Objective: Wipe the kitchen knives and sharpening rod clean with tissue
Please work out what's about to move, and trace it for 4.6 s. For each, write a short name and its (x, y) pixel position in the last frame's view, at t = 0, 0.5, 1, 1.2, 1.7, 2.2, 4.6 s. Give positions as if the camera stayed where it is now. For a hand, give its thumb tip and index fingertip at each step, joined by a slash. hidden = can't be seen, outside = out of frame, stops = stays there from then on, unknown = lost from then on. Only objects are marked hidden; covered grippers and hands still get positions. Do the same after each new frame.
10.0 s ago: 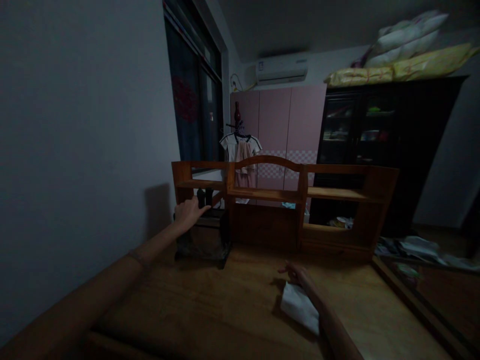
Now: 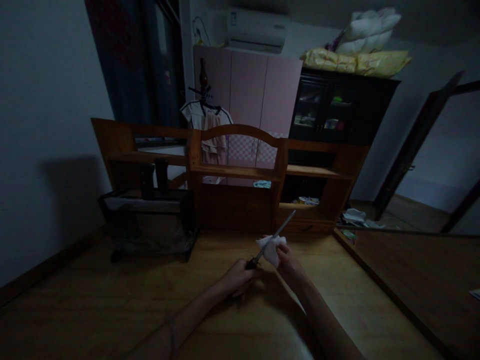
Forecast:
black-handled sharpening rod: (264, 248) (272, 257) (263, 244) (266, 249) (271, 255) (274, 255) (267, 246)
white tissue: (272, 249) (272, 248) (273, 248) (273, 247) (302, 235) (322, 234) (270, 246)
left hand: (263, 270)/(255, 280) (266, 278)/(261, 281) (262, 267)/(253, 276) (264, 269)/(255, 280) (267, 276)/(261, 282) (267, 276)/(260, 282) (260, 266)/(260, 264)

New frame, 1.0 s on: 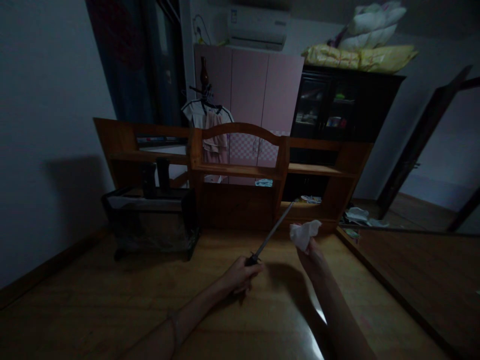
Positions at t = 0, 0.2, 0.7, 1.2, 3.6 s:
black-handled sharpening rod: (265, 243) (268, 248) (273, 254) (276, 254) (269, 245)
white tissue: (275, 246) (275, 246) (304, 234) (325, 233) (272, 245)
left hand: (264, 266)/(255, 275) (267, 268)/(257, 279) (269, 275)/(263, 280) (269, 275)/(262, 281) (263, 265)/(263, 263)

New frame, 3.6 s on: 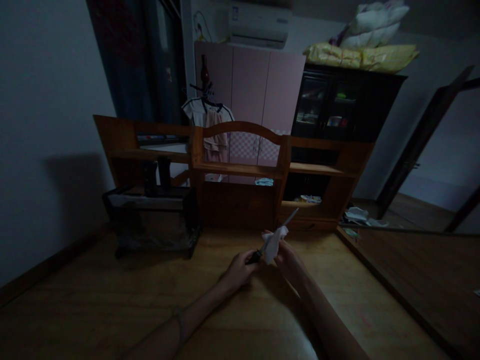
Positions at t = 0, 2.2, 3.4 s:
white tissue: (273, 244) (271, 247) (262, 249)
right hand: (279, 239)/(271, 234) (270, 245)/(268, 242) (263, 248)/(259, 255)

